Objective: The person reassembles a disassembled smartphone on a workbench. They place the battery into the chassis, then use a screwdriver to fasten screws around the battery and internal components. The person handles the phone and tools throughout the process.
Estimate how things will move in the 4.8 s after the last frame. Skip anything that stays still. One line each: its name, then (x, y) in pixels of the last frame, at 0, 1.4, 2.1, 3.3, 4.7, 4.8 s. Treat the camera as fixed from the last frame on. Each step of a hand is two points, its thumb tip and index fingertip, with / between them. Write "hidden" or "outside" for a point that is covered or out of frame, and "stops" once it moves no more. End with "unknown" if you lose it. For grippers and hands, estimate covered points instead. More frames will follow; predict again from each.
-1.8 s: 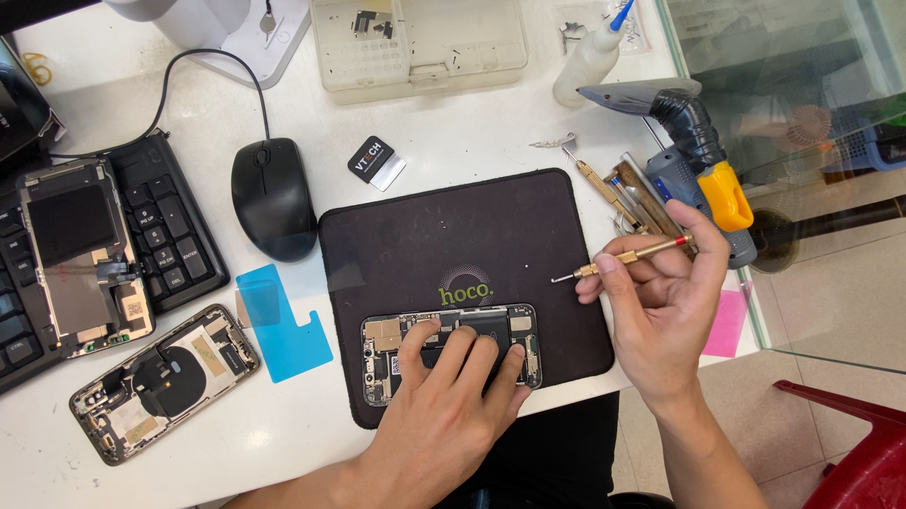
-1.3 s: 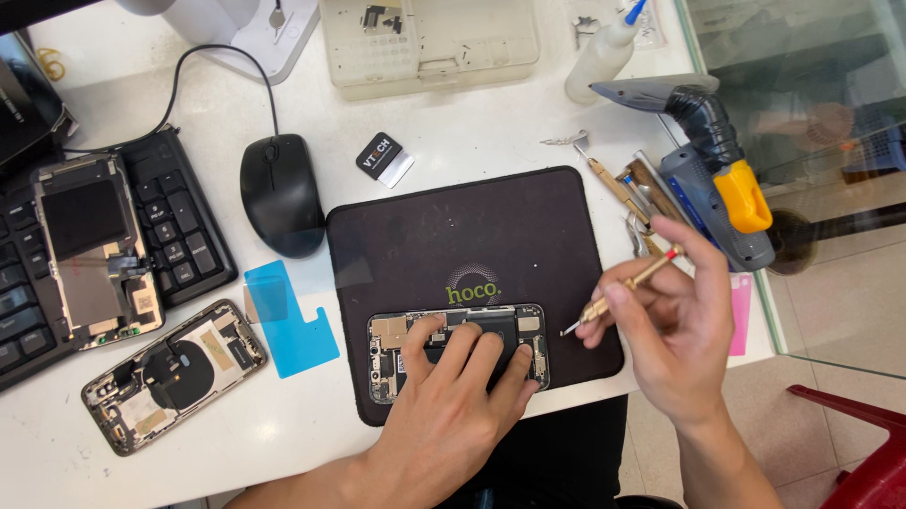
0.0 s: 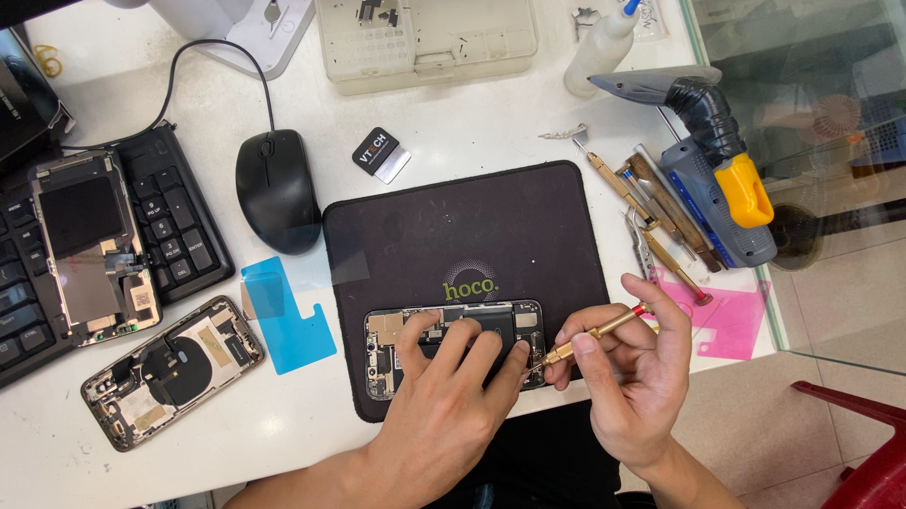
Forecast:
gold screwdriver with red cap: (592, 334) (590, 336) (589, 337) (589, 339) (596, 349) (626, 356)
left hand: (510, 389)/(520, 350) (511, 386)/(519, 350) (515, 386)/(521, 351) (500, 386)/(519, 348) (524, 397)/(523, 347) (525, 401)/(521, 349)
right hand: (587, 338)/(628, 276) (584, 338)/(623, 279) (584, 340)/(620, 278) (584, 339)/(620, 281) (601, 344)/(641, 287) (628, 353)/(679, 302)

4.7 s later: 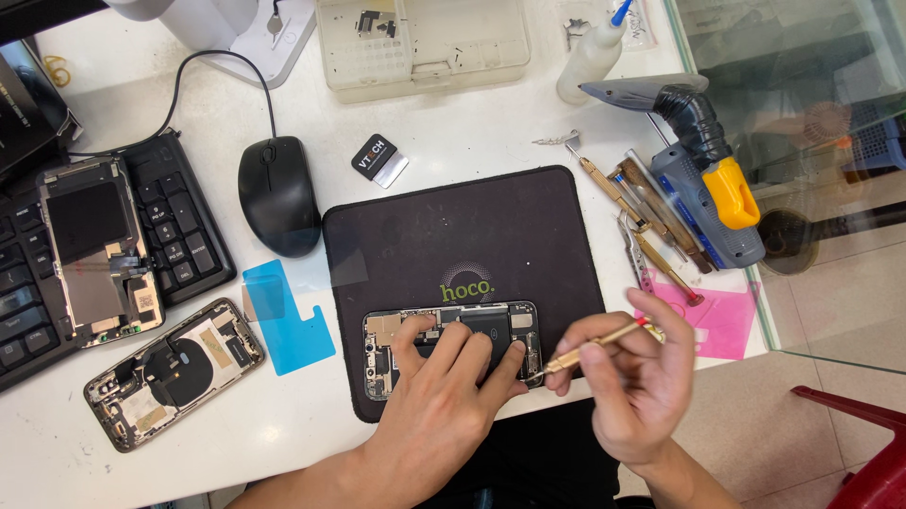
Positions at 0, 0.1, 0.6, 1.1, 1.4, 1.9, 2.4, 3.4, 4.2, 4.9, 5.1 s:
gold screwdriver with red cap: (589, 348) (617, 354) (574, 363) (572, 360) (569, 361) (560, 365) (552, 369) (544, 383) (594, 250) (571, 315) (570, 315)
left hand: (520, 396)/(519, 347) (520, 399)/(516, 348) (518, 404)/(510, 344) (518, 400)/(510, 345) (518, 400)/(509, 344) (515, 394)/(509, 341) (515, 398)/(510, 347) (514, 397)/(508, 341) (516, 402)/(509, 352) (505, 369)/(500, 350) (505, 370)/(500, 353)
right hand: (594, 343)/(632, 288) (619, 351)/(667, 301) (567, 365)/(604, 336) (557, 359)/(587, 331) (549, 371)/(554, 360) (535, 392)/(528, 375) (523, 380)/(518, 364) (527, 386)/(533, 386) (578, 258)/(633, 202) (567, 309)/(602, 253) (566, 310)/(601, 253)

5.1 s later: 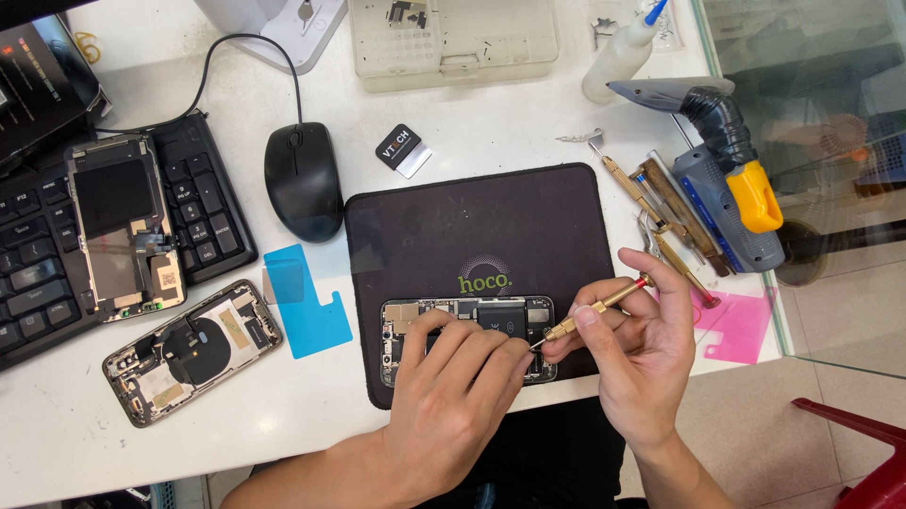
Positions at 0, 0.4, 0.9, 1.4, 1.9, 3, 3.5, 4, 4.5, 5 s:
gold screwdriver with red cap: (590, 312) (588, 312) (588, 313) (589, 314) (591, 311) (586, 314) (600, 337) (581, 332) (566, 331) (548, 330)
left hand: (526, 364)/(522, 346) (524, 360)/(520, 348) (526, 360)/(519, 346) (526, 364)/(521, 344) (523, 365)/(519, 348) (520, 362)/(523, 320) (534, 400)/(516, 310) (530, 395)/(515, 310) (538, 397)/(532, 347) (539, 397)/(528, 352)

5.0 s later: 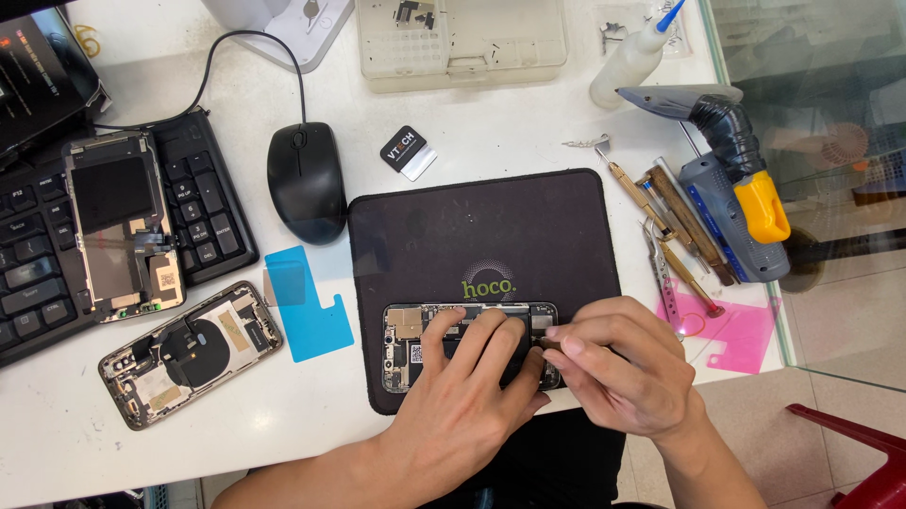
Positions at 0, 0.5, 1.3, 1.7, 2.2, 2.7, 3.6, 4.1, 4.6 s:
opened smartphone chassis with battery: (471, 348) (471, 348) (472, 356) (475, 371) (478, 374) (483, 423) (523, 499) (524, 496) (524, 480)
gold screwdriver with red cap: (555, 342) hidden hidden (657, 354) (645, 318) (636, 287) stops
left hand: (542, 406)/(532, 361) (543, 406)/(532, 361) (544, 414)/(535, 367) (525, 434)/(536, 371) (449, 434)/(445, 329) (456, 470)/(458, 381) outside/(502, 380) outside/(503, 392) outside/(500, 370)
right hand: (549, 345)/(567, 329) (557, 357)/(559, 346) (543, 357)/(554, 355) (660, 330)/(687, 300) (593, 270)/(602, 222) (531, 456)/(531, 371) outside/(516, 400) outside/(518, 399) outside/(513, 388)

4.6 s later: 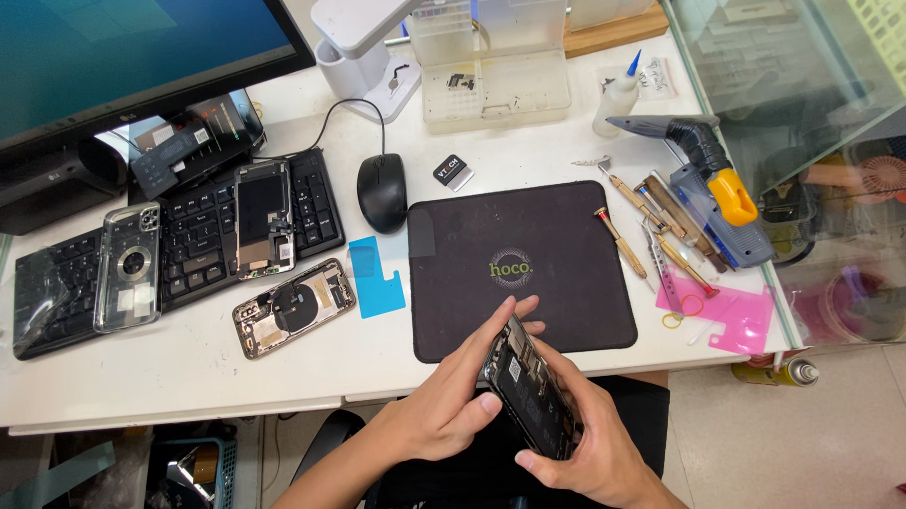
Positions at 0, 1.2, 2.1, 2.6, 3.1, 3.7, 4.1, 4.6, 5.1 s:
opened smartphone chassis with battery: (529, 390) (522, 362) (504, 347) (503, 354) (505, 358) (500, 354) (495, 352) (506, 364) (501, 357)
left hand: (499, 395)/(510, 295) (464, 336)/(556, 317) (446, 289)/(549, 310) (445, 300)/(546, 317) (445, 301)/(553, 323) (442, 298)/(546, 315) (439, 296)/(540, 313) (444, 311)/(546, 322) (441, 302)/(545, 319)
right hand: (523, 458)/(531, 342) (516, 429)/(563, 328) (523, 411)/(556, 327) (552, 388)/(551, 330) (550, 392)/(556, 333) (549, 394)/(555, 330) (556, 392)/(567, 344) (527, 396)/(545, 349) (539, 405)/(552, 358)

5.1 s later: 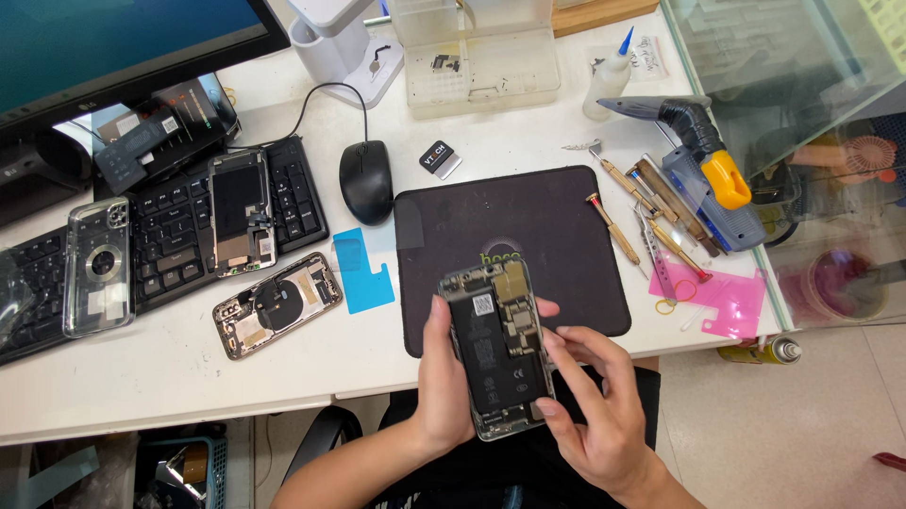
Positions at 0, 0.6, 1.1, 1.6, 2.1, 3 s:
opened smartphone chassis with battery: (497, 348) (467, 326) (517, 358) (504, 282) (500, 274) (481, 278)
left hand: (433, 293)/(541, 307) (395, 279)/(499, 273) (466, 358)/(515, 293) (456, 348)/(411, 235) (370, 335)/(349, 262) (308, 266)/(302, 255)
right hand: (537, 395)/(549, 347) (526, 411)/(540, 359) (515, 434)/(555, 312) (542, 332)/(507, 240) (537, 324)/(511, 234) (428, 329)/(406, 284)

